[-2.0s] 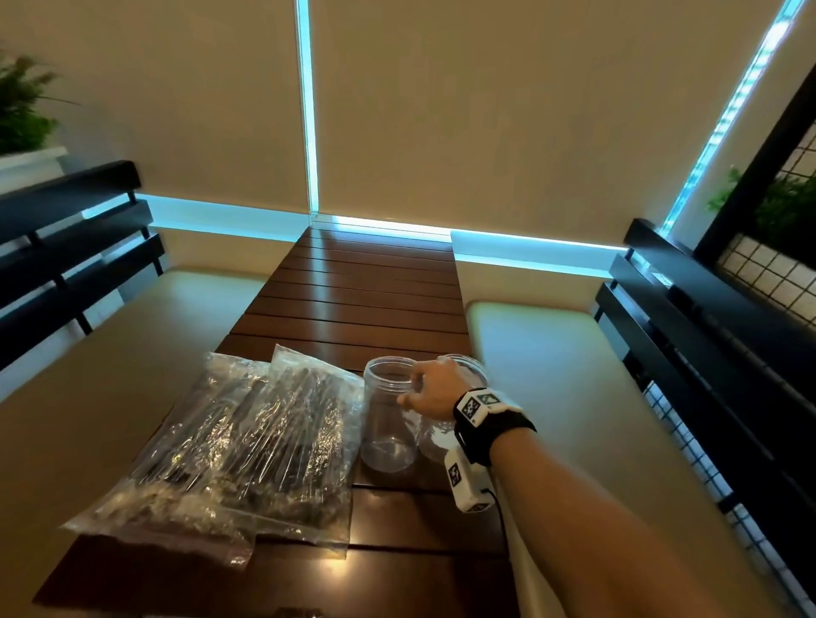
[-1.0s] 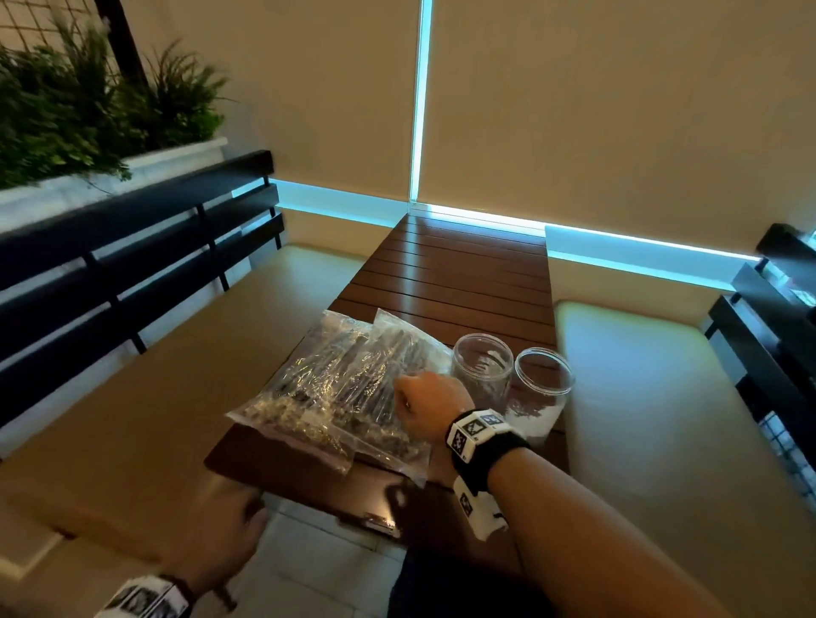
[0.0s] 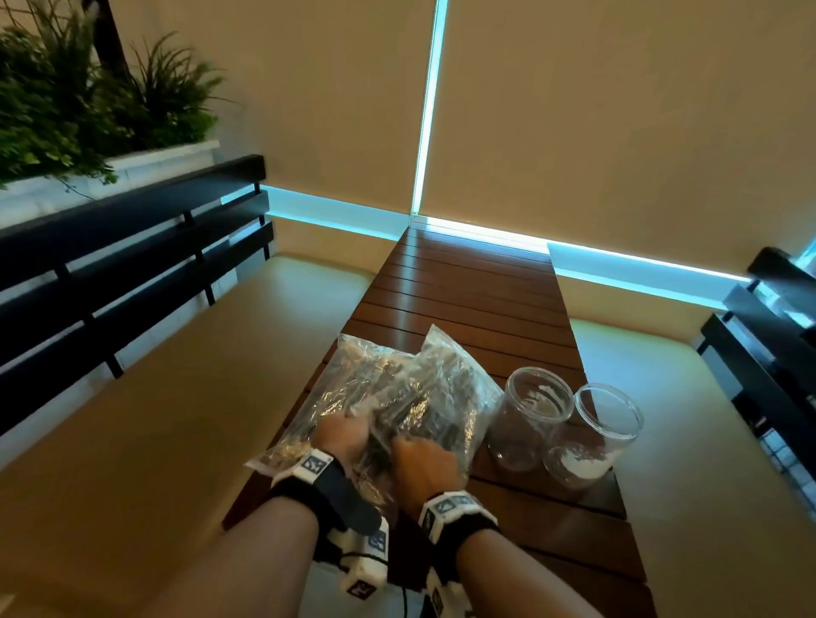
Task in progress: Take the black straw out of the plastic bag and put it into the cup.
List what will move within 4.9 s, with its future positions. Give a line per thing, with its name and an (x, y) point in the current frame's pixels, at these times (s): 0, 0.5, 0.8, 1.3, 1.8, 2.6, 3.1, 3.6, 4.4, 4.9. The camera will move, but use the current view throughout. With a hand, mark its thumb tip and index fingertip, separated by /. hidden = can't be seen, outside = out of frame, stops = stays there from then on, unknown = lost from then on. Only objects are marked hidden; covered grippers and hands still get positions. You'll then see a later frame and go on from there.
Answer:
clear plastic bag of black straws: (431, 408) (408, 384) (428, 384) (440, 346) (447, 396) (452, 412) (479, 415) (479, 415) (468, 410) (502, 400)
left hand: (359, 425)/(364, 434) (407, 364)/(406, 368) (409, 351)/(412, 353) (427, 299)/(426, 322) (430, 313)/(429, 333) (475, 342)/(434, 360) (472, 425)/(471, 357) (445, 410)/(454, 381) (422, 364)/(429, 372) (434, 337)/(443, 337)
right hand: (393, 452)/(394, 451) (406, 381)/(404, 380) (415, 369)/(431, 358) (471, 327)/(470, 315) (455, 327)/(453, 326) (461, 361)/(465, 364) (480, 392)/(467, 365) (464, 390)/(457, 380) (438, 400)/(430, 377) (466, 373)/(445, 341)

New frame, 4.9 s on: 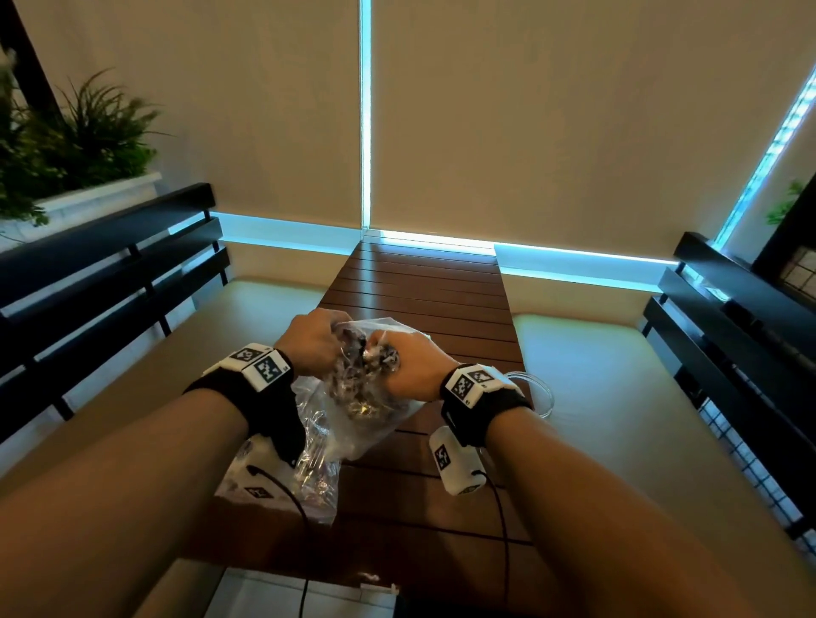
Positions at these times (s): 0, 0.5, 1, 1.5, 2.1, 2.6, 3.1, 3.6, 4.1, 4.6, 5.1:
clear plastic bag of black straws: (367, 392) (374, 411) (365, 321) (378, 302) (390, 322) (395, 346) (395, 346) (395, 346) (395, 346) (365, 347) (353, 345)
bunch of wrapped black straws: (381, 361) (389, 352) (418, 277) (449, 243) (516, 265) (472, 352) (453, 367) (434, 374) (432, 369) (440, 375) (440, 375)
left hand: (347, 345)/(355, 344) (348, 338)/(359, 338) (355, 293)/(362, 292) (364, 302)/(376, 293) (376, 314)/(380, 304) (408, 380)/(423, 340) (450, 411)/(457, 383) (449, 406)/(449, 381) (371, 434)/(400, 372) (354, 344)/(354, 347) (360, 346)/(360, 352)
right hand: (375, 375)/(356, 347) (371, 357)/(364, 337) (403, 237)/(412, 232) (453, 187)/(459, 199) (527, 217)/(533, 216) (463, 312)/(471, 321) (427, 342)/(448, 339) (426, 335)/(429, 331) (424, 325)/(426, 330) (365, 387)/(361, 393) (354, 371)/(359, 374)

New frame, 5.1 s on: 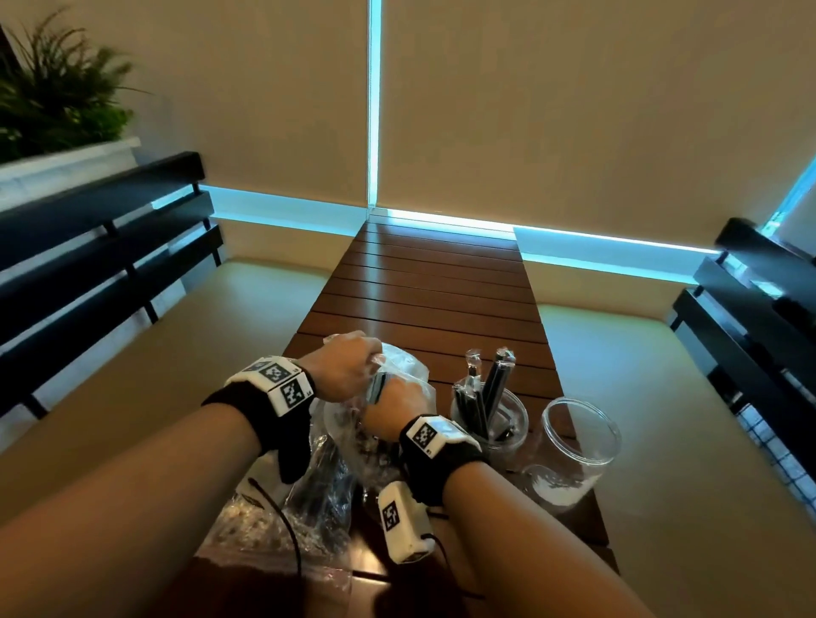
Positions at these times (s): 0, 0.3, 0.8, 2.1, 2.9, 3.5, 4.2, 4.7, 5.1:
clear plastic bag of black straws: (376, 408) (363, 405) (368, 409) (397, 421) (413, 434) stops
bunch of wrapped black straws: hidden hidden hidden (467, 349) (457, 310) (392, 270) (453, 295) (469, 327) (467, 375)
single wrapped black straw: hidden hidden hidden (399, 448) (379, 351) hidden hidden hidden hidden
left hand: (373, 361)/(373, 371) (375, 376)/(370, 386) (390, 379)/(384, 372) (391, 386)/(370, 353) (392, 277)/(398, 299) (418, 210)/(397, 213) (507, 298)/(475, 312) (505, 320)/(487, 325) (508, 395)/(487, 379)
right hand: (365, 394)/(370, 395) (352, 428)/(366, 406) (373, 415)/(383, 420) (465, 370)/(474, 363) (449, 350)/(462, 323) (420, 351)/(427, 286) (533, 375)/(519, 361) (500, 422)/(497, 417) (490, 408)/(501, 380)

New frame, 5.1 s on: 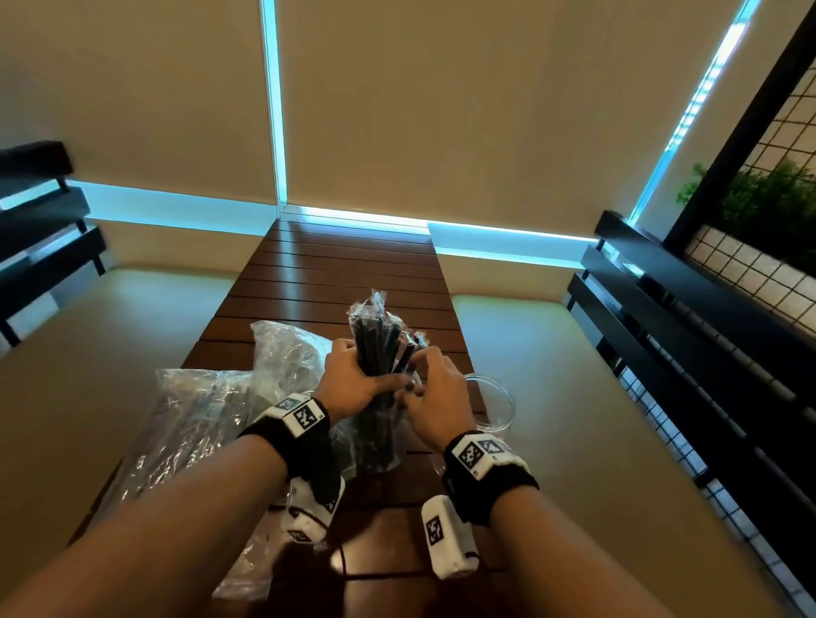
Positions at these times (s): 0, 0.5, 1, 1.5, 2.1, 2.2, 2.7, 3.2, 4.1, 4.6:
clear plastic bag of black straws: (291, 372) (291, 372) (291, 372) (282, 406) (249, 413) (252, 412) (269, 403) (291, 397) (299, 388) (296, 379)
bunch of wrapped black straws: hidden hidden hidden hidden hidden hidden (307, 456) (335, 457) (351, 451) (353, 446)
left hand: (413, 378)/(395, 366) (414, 334)/(381, 272) (406, 355)/(388, 305) (279, 440)/(308, 388) (265, 404)/(276, 419) (268, 402)/(281, 415) (278, 412)/(276, 424) (288, 383)/(276, 385) (301, 506)/(316, 481) (320, 424)/(311, 396)
right hand: (398, 393)/(406, 365) (388, 378)/(407, 348) (405, 362)/(407, 358) (300, 445)/(325, 467) (289, 456)/(303, 456) (289, 456)/(298, 460) (299, 445)/(299, 455) (306, 465)/(314, 478) (323, 464)/(331, 471) (320, 457)/(331, 458)

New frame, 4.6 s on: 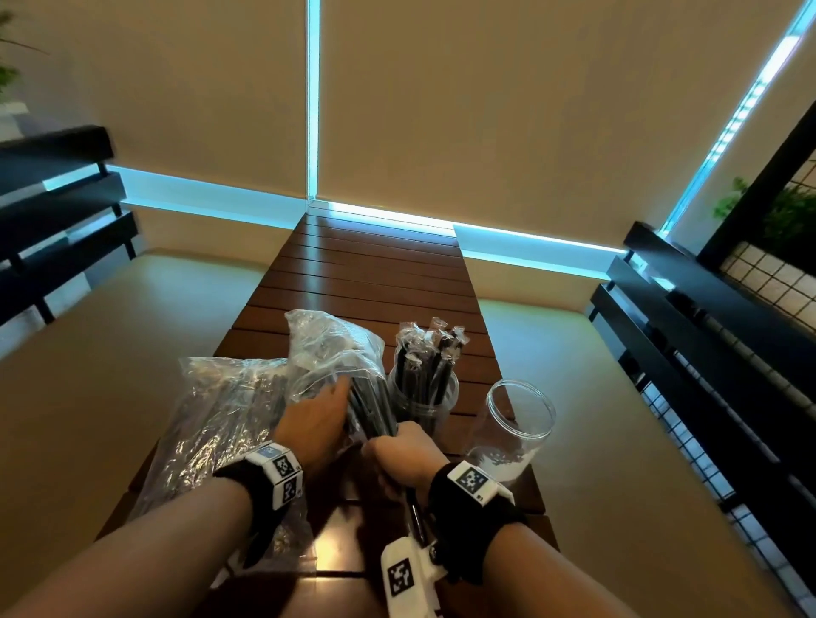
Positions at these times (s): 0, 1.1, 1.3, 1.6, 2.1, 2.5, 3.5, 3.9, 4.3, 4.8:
clear plastic bag of black straws: (335, 372) (344, 384) (342, 389) (408, 362) stops
bunch of wrapped black straws: (389, 443) (408, 472) (429, 433) (403, 337) (355, 217) (428, 183) (526, 310) (526, 307) (563, 311) (504, 333)
left hand: (357, 419)/(349, 390) (339, 415)/(348, 418) (329, 425)/(349, 436) (349, 354)/(362, 360) (414, 227)/(391, 236) (502, 227)/(468, 228) (439, 416)/(432, 319) (421, 376)/(420, 333) (470, 395)/(462, 315) (447, 371)/(454, 347)
right hand: (358, 451)/(365, 454) (430, 552)/(416, 516) (428, 505)/(421, 467) (393, 403)/(402, 395) (386, 333)/(388, 325) (493, 288)/(420, 292) (522, 256)/(521, 272) (528, 247)/(535, 263) (556, 258)/(566, 270) (493, 280)/(494, 291)

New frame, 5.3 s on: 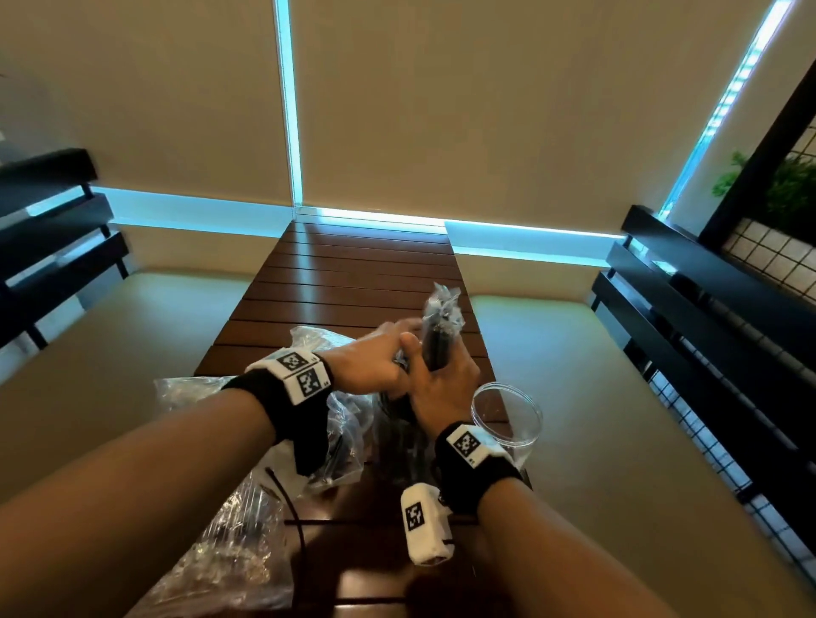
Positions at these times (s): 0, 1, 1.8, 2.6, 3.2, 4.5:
clear plastic bag of black straws: (338, 414) (338, 414) (263, 422) (246, 401) (248, 386) (284, 404)
bunch of wrapped black straws: (431, 363) (411, 382) (402, 381) (402, 381) (402, 381) hidden
bunch of wrapped black straws: hidden hidden hidden hidden (308, 442) (344, 296)
left hand: (410, 387)/(430, 335) (403, 326)/(401, 311) (306, 370)/(318, 370) (253, 418)/(249, 428) (294, 414)/(279, 419) (292, 351)/(280, 356)
right hand: (407, 333)/(423, 329) (386, 394)/(444, 344) (313, 426)/(319, 429) (261, 445)/(269, 443) (296, 424)/(292, 423) (353, 364)/(369, 361)

